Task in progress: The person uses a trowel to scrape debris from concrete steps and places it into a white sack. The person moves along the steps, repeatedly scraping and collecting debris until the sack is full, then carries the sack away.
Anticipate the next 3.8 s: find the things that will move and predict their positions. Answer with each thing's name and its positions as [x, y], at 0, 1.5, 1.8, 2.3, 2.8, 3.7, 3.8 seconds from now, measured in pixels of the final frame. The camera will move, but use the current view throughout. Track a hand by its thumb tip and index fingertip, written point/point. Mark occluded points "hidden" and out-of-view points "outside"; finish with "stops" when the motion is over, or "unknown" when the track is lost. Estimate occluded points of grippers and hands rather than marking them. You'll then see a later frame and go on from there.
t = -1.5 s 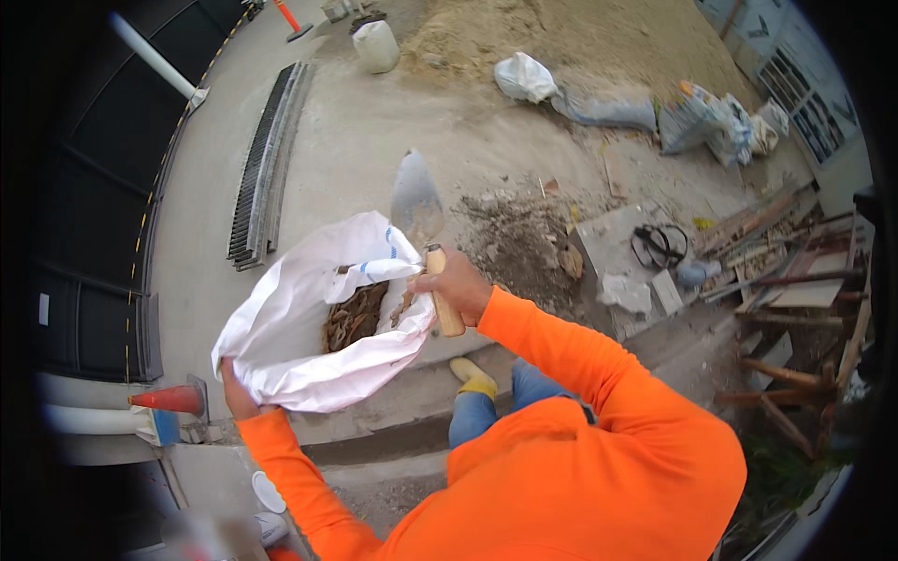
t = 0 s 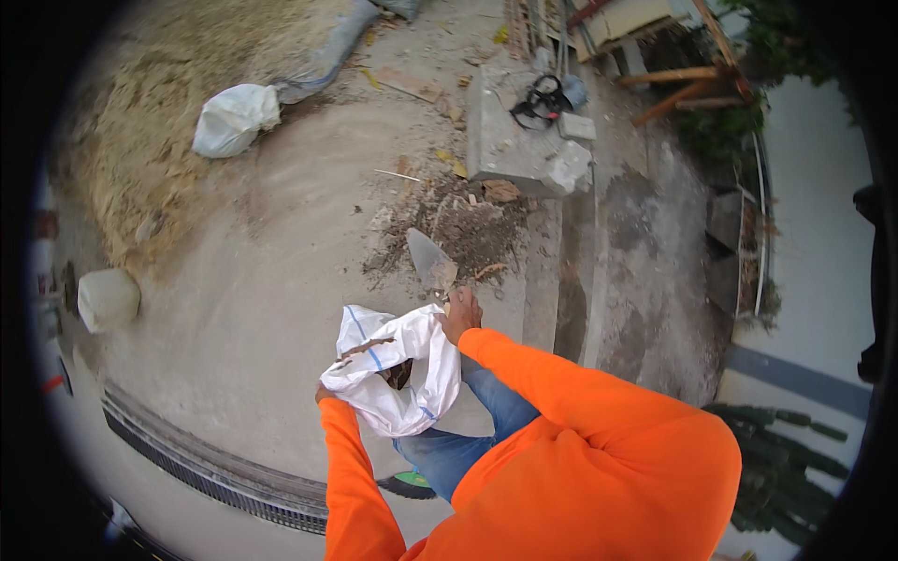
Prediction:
white woven sack with blue stripes: [394, 367] [305, 223] [321, 184] [308, 213] [308, 195] [312, 184] [310, 183]
metal trowel with wooden handle: [441, 275] [398, 184] [430, 205] [381, 279] [342, 162] [422, 292] [425, 303]
left hand: [328, 376]/[339, 370] [218, 238]/[239, 239] [249, 185]/[226, 163] [284, 167]/[290, 174] [292, 212]/[252, 204] [267, 190]/[279, 181] [271, 187]/[282, 181]
right hand: [434, 322]/[451, 296] [382, 191]/[375, 196] [394, 204]/[408, 217] [387, 254]/[378, 254] [335, 195]/[355, 182] [401, 279]/[399, 294] [404, 288]/[400, 304]

